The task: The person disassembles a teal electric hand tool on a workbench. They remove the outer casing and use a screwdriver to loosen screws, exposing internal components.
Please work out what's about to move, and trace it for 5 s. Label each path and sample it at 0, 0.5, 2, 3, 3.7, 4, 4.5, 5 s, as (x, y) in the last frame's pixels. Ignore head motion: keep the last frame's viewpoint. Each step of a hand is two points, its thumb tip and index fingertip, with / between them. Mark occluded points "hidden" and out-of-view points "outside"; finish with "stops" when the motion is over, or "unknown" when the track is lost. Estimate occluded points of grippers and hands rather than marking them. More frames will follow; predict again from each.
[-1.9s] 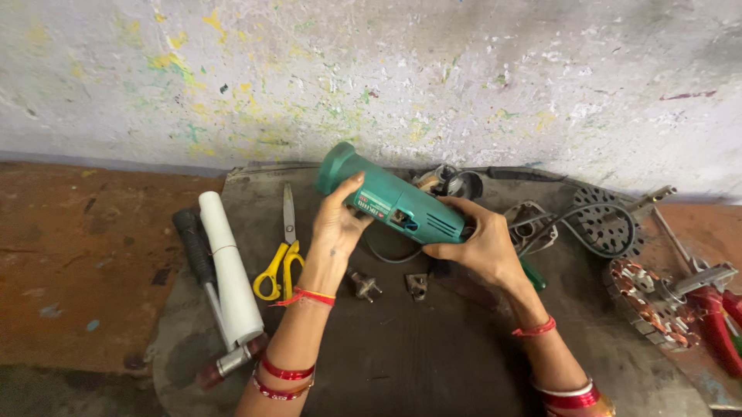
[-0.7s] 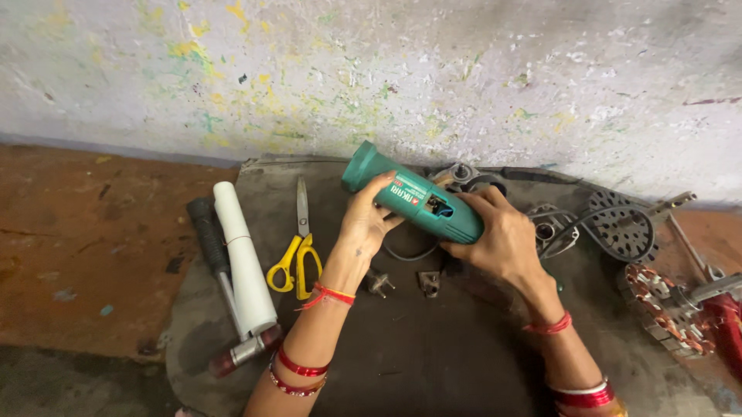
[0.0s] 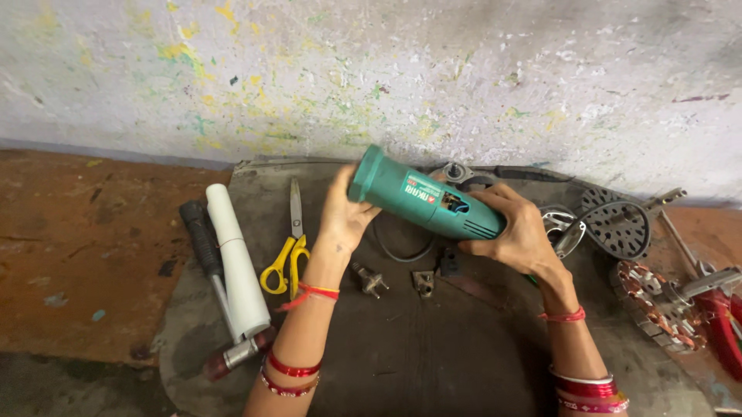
teal angle grinder body: (424, 200) (428, 222) (435, 230) (430, 231) (424, 227) stops
brown sandpaper strip: (473, 288) (473, 288) (482, 286) (447, 253) (447, 249) hidden hidden hidden
left hand: (348, 169)/(365, 169) (430, 234)/(417, 184) (431, 254)/(425, 206) (435, 255)/(429, 209) (423, 247)/(423, 201) stops
right hand: (465, 248)/(468, 195) (472, 258)/(463, 207) (502, 283)/(487, 258) (448, 218)/(453, 218) (437, 214)/(439, 206) (425, 234)/(436, 208) (449, 255)/(439, 213) (447, 246)/(435, 213)

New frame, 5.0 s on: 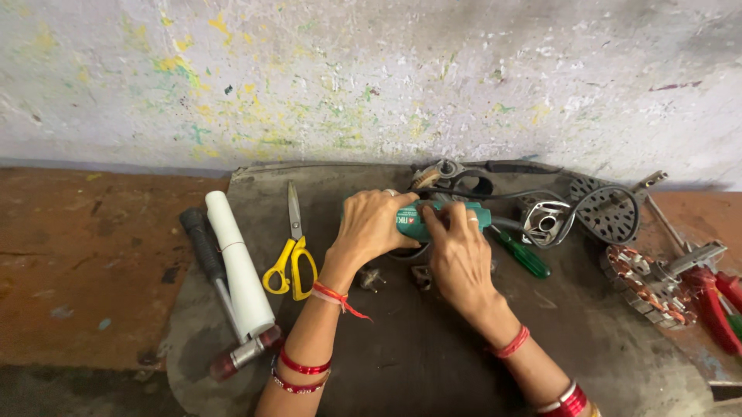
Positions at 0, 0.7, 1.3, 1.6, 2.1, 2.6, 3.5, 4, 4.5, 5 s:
brown sandpaper strip: hidden hidden (458, 201) (443, 191) hidden hidden hidden hidden hidden hidden
right hand: (438, 239)/(425, 208) (486, 211)/(495, 174) (446, 215)/(437, 197) (448, 196)/(444, 189) (435, 210)/(432, 202) (428, 209)/(430, 206) stops

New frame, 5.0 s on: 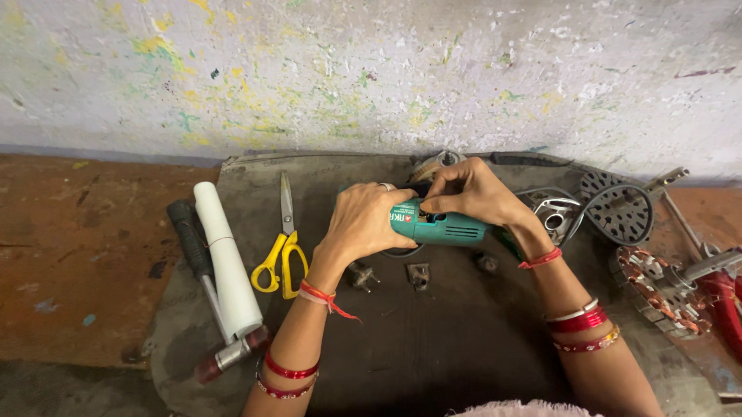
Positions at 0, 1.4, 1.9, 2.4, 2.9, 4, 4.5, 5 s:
brown sandpaper strip: hidden (458, 268) (453, 271) hidden hidden (466, 290) stops
small black plastic cover: (417, 275) (417, 275) (417, 275) (416, 275) (414, 272) (432, 189) (430, 194) (432, 208)
left hand: (412, 243)/(412, 196) (412, 236)/(408, 188) (415, 234)/(408, 187) (414, 236)/(409, 188) (414, 237)/(409, 189) (423, 207)/(420, 173) (428, 212)/(420, 177) (430, 228)/(428, 199)
right hand: (428, 208)/(429, 205) (469, 254)/(457, 239) (461, 287)/(457, 260) (428, 294)/(419, 263) (425, 291)/(419, 275) (448, 181)/(441, 187) (444, 188)/(437, 188) (460, 199)/(450, 188)

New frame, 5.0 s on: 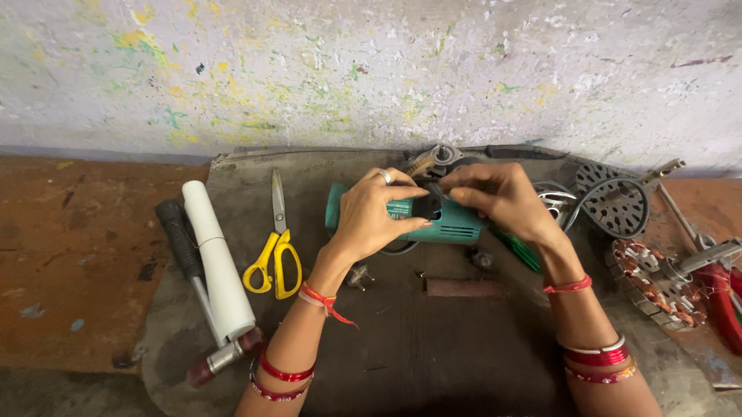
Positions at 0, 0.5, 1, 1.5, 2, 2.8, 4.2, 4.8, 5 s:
left hand: (425, 224)/(422, 195) (426, 229)/(424, 199) (418, 244)/(420, 184) (421, 237)/(417, 189) (418, 238)/(420, 195) (422, 237)/(421, 195) (422, 222)/(418, 205) (421, 227)/(418, 207) (422, 233)/(418, 206)
right hand: (455, 194)/(444, 183) (447, 217)/(437, 202) (445, 221)/(439, 203) (440, 219)/(436, 197) (444, 219)/(437, 200) (451, 215)/(438, 204) (449, 252)/(439, 203) (445, 224)/(440, 202) (433, 211)/(434, 205)

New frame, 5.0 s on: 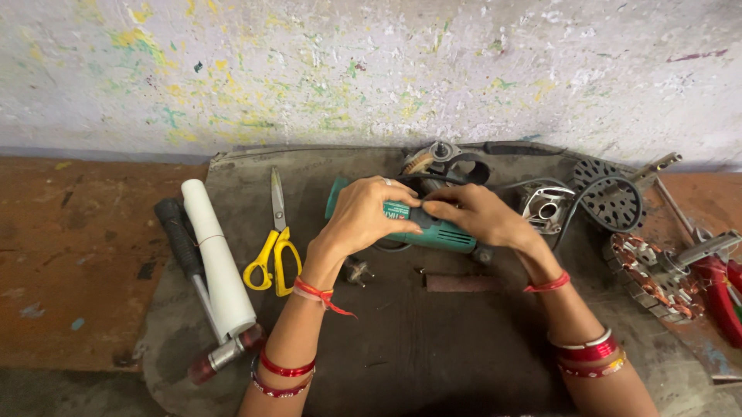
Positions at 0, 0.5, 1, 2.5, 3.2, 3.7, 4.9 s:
small dark screw: (421, 271) (421, 271) (421, 271) (429, 212) stops
left hand: (418, 231)/(414, 204) (412, 248)/(409, 189) (414, 245)/(413, 193) (415, 244)/(411, 201) stops
right hand: (430, 209)/(430, 203) (417, 219)/(416, 195) (417, 216)/(426, 194) (435, 219)/(433, 206) (441, 216)/(435, 208) (432, 215)/(443, 205) (433, 217)/(439, 208)

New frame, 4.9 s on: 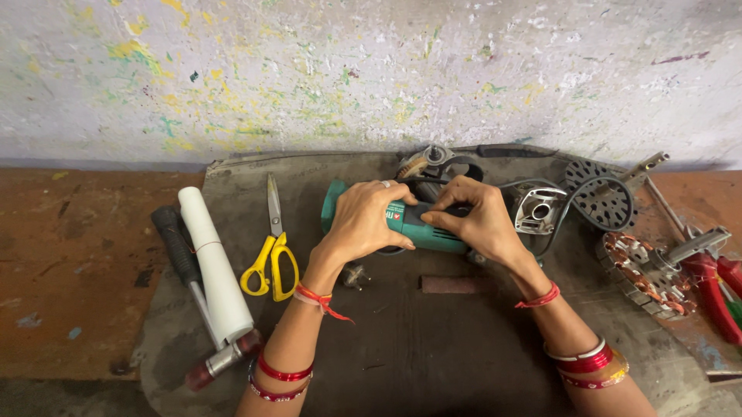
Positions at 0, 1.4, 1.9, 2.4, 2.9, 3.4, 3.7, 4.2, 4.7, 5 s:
left hand: (412, 246)/(408, 205) (411, 248)/(414, 201) (411, 249)/(413, 203) (411, 249)/(413, 203) (412, 250)/(414, 204) (411, 250)/(416, 203) (411, 249)/(415, 199) (410, 248)/(414, 201) (411, 237)/(418, 191) (394, 229)/(418, 182)
right hand: (429, 219)/(434, 210) (428, 223)/(433, 209) (428, 221)/(432, 209) (424, 218)/(438, 208) (426, 237)/(435, 213) (448, 197)/(442, 194) (436, 222)/(432, 210) (434, 212)/(440, 198) (438, 233)/(444, 184) (441, 245)/(442, 185)

